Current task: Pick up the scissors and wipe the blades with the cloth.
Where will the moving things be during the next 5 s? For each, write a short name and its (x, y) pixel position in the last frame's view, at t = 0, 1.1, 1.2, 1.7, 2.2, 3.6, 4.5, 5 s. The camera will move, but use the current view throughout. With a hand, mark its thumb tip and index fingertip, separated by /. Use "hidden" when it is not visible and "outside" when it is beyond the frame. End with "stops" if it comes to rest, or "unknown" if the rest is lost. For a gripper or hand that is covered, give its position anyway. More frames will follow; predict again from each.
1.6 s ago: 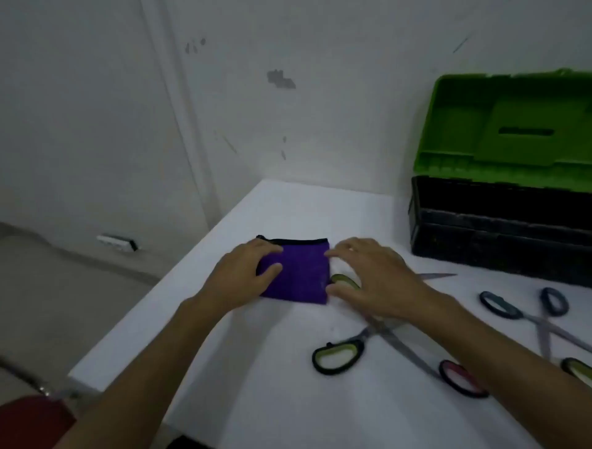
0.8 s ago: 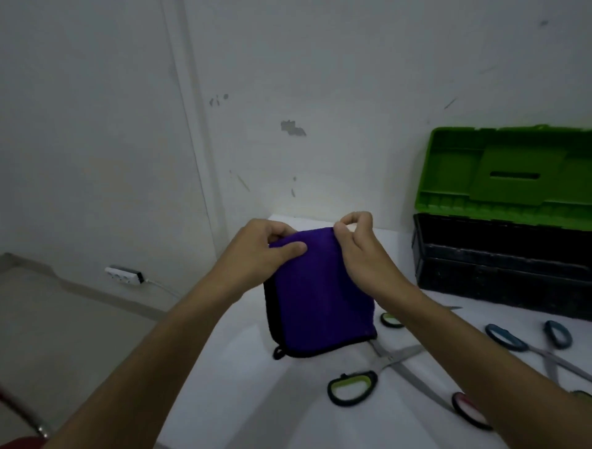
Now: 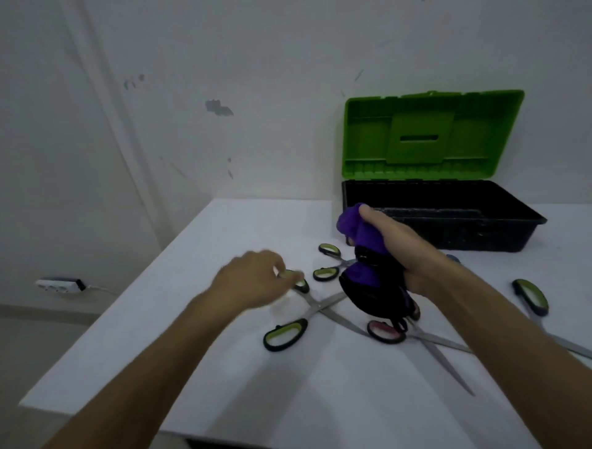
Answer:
purple cloth with black trim: (368, 264) (369, 275) (378, 277) (403, 259) (400, 254) (382, 257) (378, 256) (389, 247)
large green-and-black scissors: (317, 306) (349, 277) (352, 276) (348, 264) (341, 274) (348, 269) (348, 266) (356, 269)
left hand: (304, 270)/(287, 274) (344, 272)/(344, 271) (350, 275)/(353, 273) (346, 262)/(343, 265) (339, 274)/(337, 276) (344, 270)/(344, 271) (349, 269)/(343, 261) (351, 277)/(354, 259)
right hand: (357, 209)/(346, 222) (363, 281)/(354, 258) (364, 284)/(356, 267) (395, 265)/(390, 241) (393, 262)/(384, 242) (388, 265)/(374, 250) (384, 267)/(371, 245) (405, 249)/(387, 233)

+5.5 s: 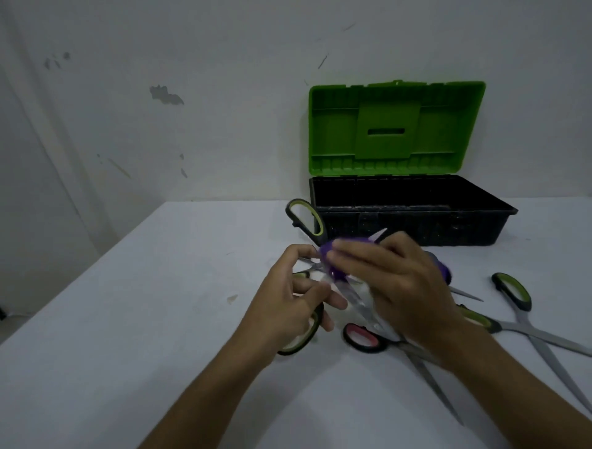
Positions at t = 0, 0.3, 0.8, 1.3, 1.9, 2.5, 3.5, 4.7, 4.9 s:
purple cloth with black trim: (350, 255) (361, 247) (330, 263) (355, 255) (329, 303) (323, 289) (336, 290) (354, 251) (396, 228)
large green-and-black scissors: (331, 275) (332, 279) (327, 274) (318, 272) (300, 262) (297, 263) (274, 244) (313, 267) (293, 234)
left hand: (328, 278)/(326, 259) (327, 284)/(324, 263) (322, 276)/(323, 252) (310, 275)/(310, 258) (288, 267)/(295, 256) (290, 264)/(292, 255) (269, 249)/(270, 237) (306, 268)/(309, 257) (284, 241)/(286, 249)
right hand: (355, 261)/(334, 248) (383, 250)/(353, 237) (347, 273)/(324, 253) (370, 260)/(345, 235) (353, 312)/(318, 297) (345, 296)/(307, 276) (357, 302)/(320, 288) (367, 257)/(346, 232) (409, 233)/(401, 199)

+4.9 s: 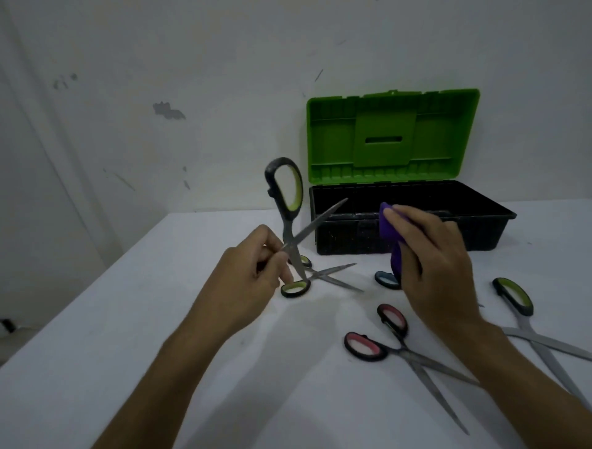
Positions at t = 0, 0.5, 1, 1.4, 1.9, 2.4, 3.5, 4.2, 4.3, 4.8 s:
purple cloth with black trim: (392, 236) (360, 258) (353, 266) (332, 269) (354, 255) (370, 243) (325, 284) (351, 257) (351, 262) (341, 275)
large green-and-black scissors: (290, 244) (299, 267) (313, 285) (312, 291) (306, 294) (312, 293) (306, 296) (305, 294) (300, 286) (292, 268)
left hand: (283, 252)/(284, 260) (300, 281)/(292, 278) (314, 285)/(307, 299) (313, 288)/(304, 299) (309, 294)/(298, 306) (314, 292)/(306, 306) (310, 295)/(302, 316) (307, 290)/(298, 313) (303, 285)/(299, 306) (296, 277)/(302, 283)
right hand: (405, 241)/(396, 208) (363, 262)/(353, 231) (356, 276)/(345, 237) (351, 279)/(328, 264) (369, 261)/(348, 240) (386, 249)/(366, 226) (342, 293)/(314, 278) (370, 265)/(347, 240) (369, 267)/(347, 245) (340, 278)/(343, 238)

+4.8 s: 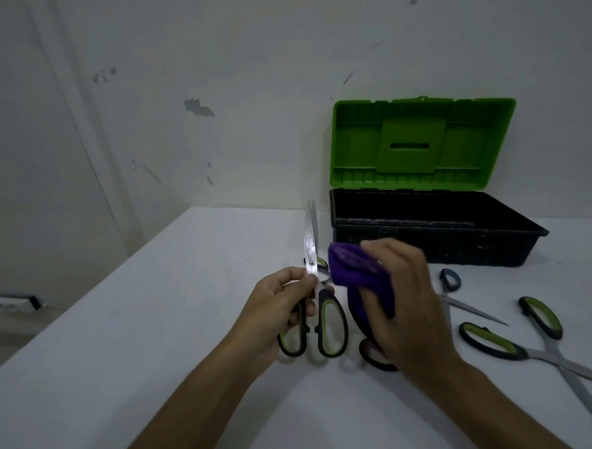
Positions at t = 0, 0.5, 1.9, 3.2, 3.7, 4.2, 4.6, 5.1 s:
purple cloth with black trim: (363, 280) (372, 250) (339, 268) (337, 281) (365, 254) (359, 260) (366, 254) (359, 250)
large green-and-black scissors: (313, 268) (312, 265) (318, 299) (318, 286) (324, 275) (333, 287) (335, 283) (323, 270)
left hand: (315, 278)/(321, 284) (313, 276)/(322, 286) (334, 313)/(327, 321) (330, 310)/(322, 282) (326, 314)/(314, 279) (335, 324)/(327, 288) (331, 325)/(327, 290) (326, 305)/(328, 294)
right hand: (361, 283)/(367, 242) (374, 226)/(374, 209) (342, 285)/(332, 260) (343, 285)/(322, 273) (370, 260)/(358, 239) (364, 271)/(352, 246) (371, 267)/(358, 242) (366, 263)/(351, 235)

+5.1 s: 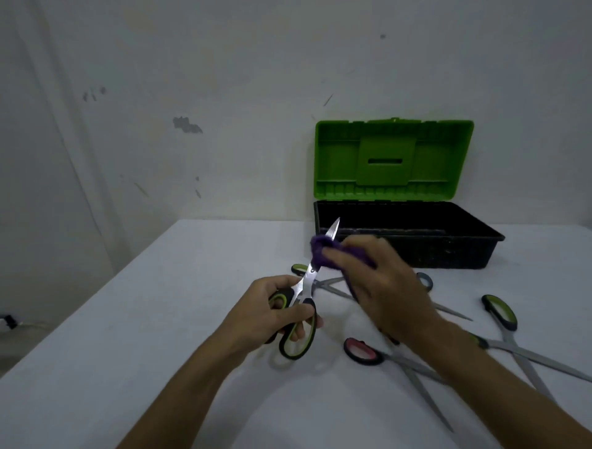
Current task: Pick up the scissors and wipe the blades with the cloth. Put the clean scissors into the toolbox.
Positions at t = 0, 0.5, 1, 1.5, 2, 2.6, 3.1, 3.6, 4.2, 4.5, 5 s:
purple cloth with black trim: (340, 256) (329, 233) (341, 195) (392, 199) (403, 202) (391, 216) (383, 248) (362, 271) (351, 282) (370, 261) (347, 280)
large green-and-black scissors: (309, 276) (315, 244) (321, 216) (323, 219) (357, 228) (355, 231) (355, 231) (355, 231) hidden hidden hidden
small green-and-black scissors: (320, 283) (320, 283) (320, 283) (320, 283) (320, 283) (320, 283) (304, 281) (330, 285) (324, 292) (316, 284) (321, 287)
left hand: (313, 307)/(314, 297) (317, 270)/(325, 267) (284, 246)/(307, 228) (297, 235)/(310, 226) (357, 237)/(347, 222) (333, 244)/(318, 256) (295, 295)/(299, 283) (321, 293)/(329, 287) (311, 295)/(321, 292) stops
right hand: (347, 269)/(333, 244) (330, 239)/(319, 215) (344, 208)/(337, 181) (401, 212)/(392, 191) (405, 207)/(396, 189) (387, 213)/(379, 192) (377, 243)/(372, 219) (362, 273)/(352, 254) (353, 290)/(340, 276) (373, 271)/(365, 254) (351, 294)/(340, 274)

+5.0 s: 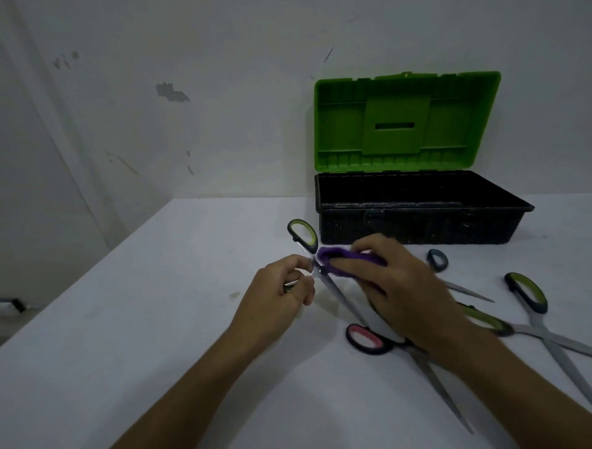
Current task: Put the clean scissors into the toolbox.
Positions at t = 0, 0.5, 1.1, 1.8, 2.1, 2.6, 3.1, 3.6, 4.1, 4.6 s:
purple cloth with black trim: (350, 262) (336, 279) (337, 301) (325, 272) (340, 277) (362, 248) (365, 245) (356, 251) (332, 274) (346, 268)
small green-and-black scissors: (320, 270) (312, 271) (285, 252) (312, 259) (281, 245) (314, 266) (310, 260) (306, 261) (314, 268) (299, 254)
left hand: (306, 274)/(317, 273) (293, 275)/(310, 274) (268, 254)/(280, 256) (288, 258)/(303, 263) (266, 247)/(280, 245) (297, 266)/(311, 254) (292, 262)/(305, 250) (287, 264)/(301, 252) (296, 263)/(310, 256) (282, 253)/(295, 243)
right hand: (354, 277)/(342, 254) (349, 281)/(327, 256) (352, 299)/(326, 288) (342, 282)/(315, 255) (356, 283)/(327, 268) (375, 257)/(351, 235) (376, 261)/(359, 233) (364, 269)/(344, 239) (343, 282)/(314, 261) (356, 274)/(331, 254)

